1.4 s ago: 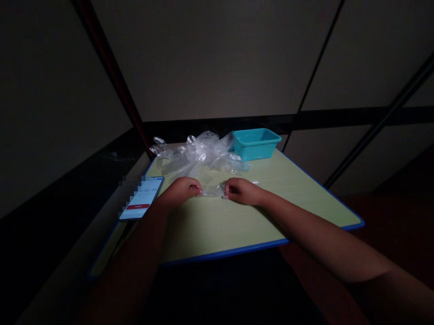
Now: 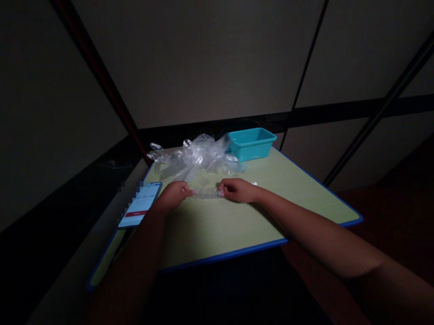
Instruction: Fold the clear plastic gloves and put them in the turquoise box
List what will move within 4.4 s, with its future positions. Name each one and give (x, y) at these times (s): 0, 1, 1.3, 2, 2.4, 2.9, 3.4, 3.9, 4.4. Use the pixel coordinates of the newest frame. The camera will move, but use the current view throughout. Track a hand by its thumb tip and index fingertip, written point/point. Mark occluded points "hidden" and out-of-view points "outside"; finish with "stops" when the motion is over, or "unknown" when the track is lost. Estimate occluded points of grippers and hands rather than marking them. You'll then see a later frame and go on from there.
left hand: (197, 192)/(187, 195) (212, 194)/(212, 189) (204, 194)/(202, 193) (192, 187)/(185, 195) (226, 199)/(221, 184) (237, 210)/(226, 186) (218, 203)/(211, 185) (217, 195)/(211, 177) (221, 204)/(217, 189)
right hand: (221, 195)/(221, 193) (223, 196)/(222, 194) (223, 195)/(221, 194) (223, 196)/(221, 195) (223, 194)/(221, 193) (222, 193)/(220, 192) (223, 196)/(220, 193) (223, 197)/(221, 193) (228, 179)/(224, 175)

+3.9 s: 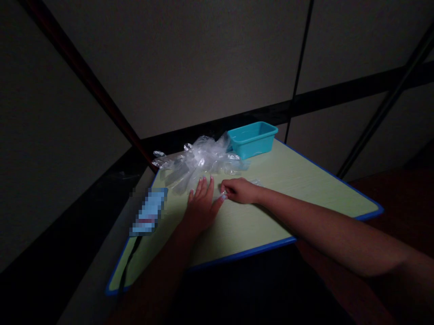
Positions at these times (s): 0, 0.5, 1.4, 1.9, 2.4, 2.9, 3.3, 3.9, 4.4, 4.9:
clear plastic glove: (220, 193) (223, 192) (223, 193) (223, 192) (226, 192) (225, 190) (226, 188) (233, 186) (236, 184) (237, 186)
left hand: (220, 196)/(213, 179) (225, 205)/(220, 189) (221, 204)/(206, 189) (221, 202)/(208, 187) (232, 207)/(223, 189) (231, 206)/(220, 189) (230, 204)/(218, 189) (238, 213)/(228, 191) (239, 213)/(230, 191) (242, 223)/(238, 197)
right hand: (227, 197)/(224, 194) (229, 179)/(226, 175) (229, 202)/(226, 185) (242, 181)/(237, 173) (244, 180)/(247, 175) (245, 181)/(244, 174) (244, 177)/(243, 169) (240, 164)/(241, 161) (240, 186)/(230, 175) (241, 197)/(234, 192)

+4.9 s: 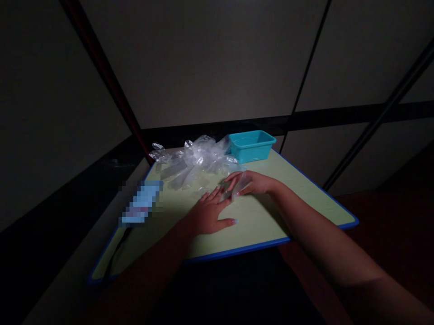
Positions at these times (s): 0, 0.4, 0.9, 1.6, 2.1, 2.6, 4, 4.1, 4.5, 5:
clear plastic glove: (234, 187) (232, 187) (228, 191) (227, 189) (227, 197) (225, 196) (218, 198) stops
left hand: (235, 223)/(232, 198) (236, 224)/(230, 193) (244, 234)/(240, 205) (239, 220)/(241, 206) (216, 186)/(212, 185) (215, 186)/(213, 190) (207, 191)/(206, 193) (207, 192)/(205, 193) (204, 193)/(203, 193) (204, 197)/(201, 196)
right hand: (238, 197)/(230, 192) (233, 193)/(225, 189) (223, 196)/(223, 194) (222, 196)/(225, 195) (221, 200)/(225, 199) (227, 189)/(226, 184) (224, 212)/(232, 209) (224, 212)/(231, 209) (224, 204)/(230, 205) (225, 213)/(232, 208)

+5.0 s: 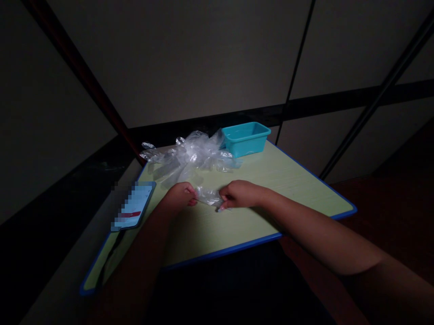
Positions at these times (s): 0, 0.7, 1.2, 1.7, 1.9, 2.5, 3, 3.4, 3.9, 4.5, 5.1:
clear plastic glove: (210, 197) (209, 191) (196, 195) (193, 196) (194, 195) (204, 191) (213, 196) (213, 195) (220, 192) (213, 190) (213, 190)
left hand: (199, 196)/(195, 195) (235, 215)/(236, 183) (231, 204)/(225, 178) (222, 195)/(224, 177) (225, 207)/(228, 177) (232, 210)/(227, 185) (222, 202)/(222, 187) (209, 196)/(207, 184) (219, 202)/(220, 188) (212, 198)/(210, 184) (221, 203)/(216, 183)
right hand: (221, 210)/(228, 205) (222, 210)/(218, 202) (226, 209)/(223, 206) (228, 206)/(230, 202) (226, 208)/(228, 204) (224, 209)/(228, 201) (225, 210)/(230, 202) (225, 209)/(231, 202) (233, 197)/(233, 194) (224, 195)/(217, 178) (232, 180)/(223, 165)

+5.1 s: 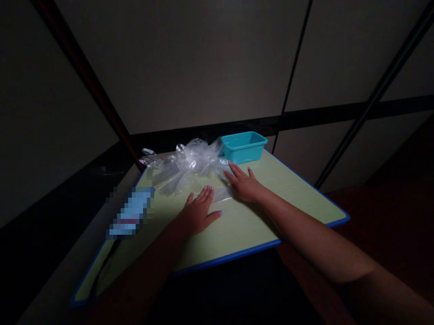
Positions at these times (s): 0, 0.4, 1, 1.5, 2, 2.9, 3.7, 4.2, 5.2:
left hand: (219, 210)/(215, 190) (220, 212)/(210, 191) (221, 215)/(220, 196) (222, 217)/(221, 198) unknown
right hand: (231, 187)/(222, 172) (219, 207)/(208, 193) (226, 204)/(222, 187) (232, 195)/(217, 188) (229, 196)/(225, 182) (225, 199)/(219, 180) (214, 209)/(215, 184) (223, 219)/(216, 184) (224, 218)/(218, 184)

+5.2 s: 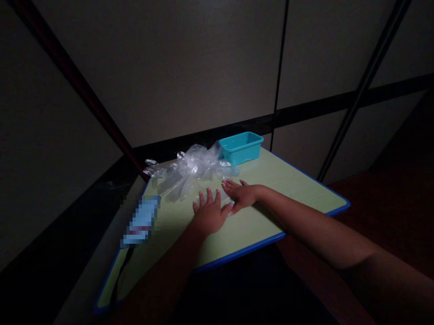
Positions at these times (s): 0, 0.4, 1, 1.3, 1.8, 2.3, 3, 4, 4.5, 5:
left hand: (231, 203)/(218, 191) (226, 199)/(212, 186) (235, 200)/(223, 190) (232, 202)/(219, 189) (227, 198)/(216, 182) (232, 201)/(221, 190) (207, 195)/(203, 182) (210, 198)/(206, 188) (224, 203)/(219, 188) (228, 208)/(223, 191)

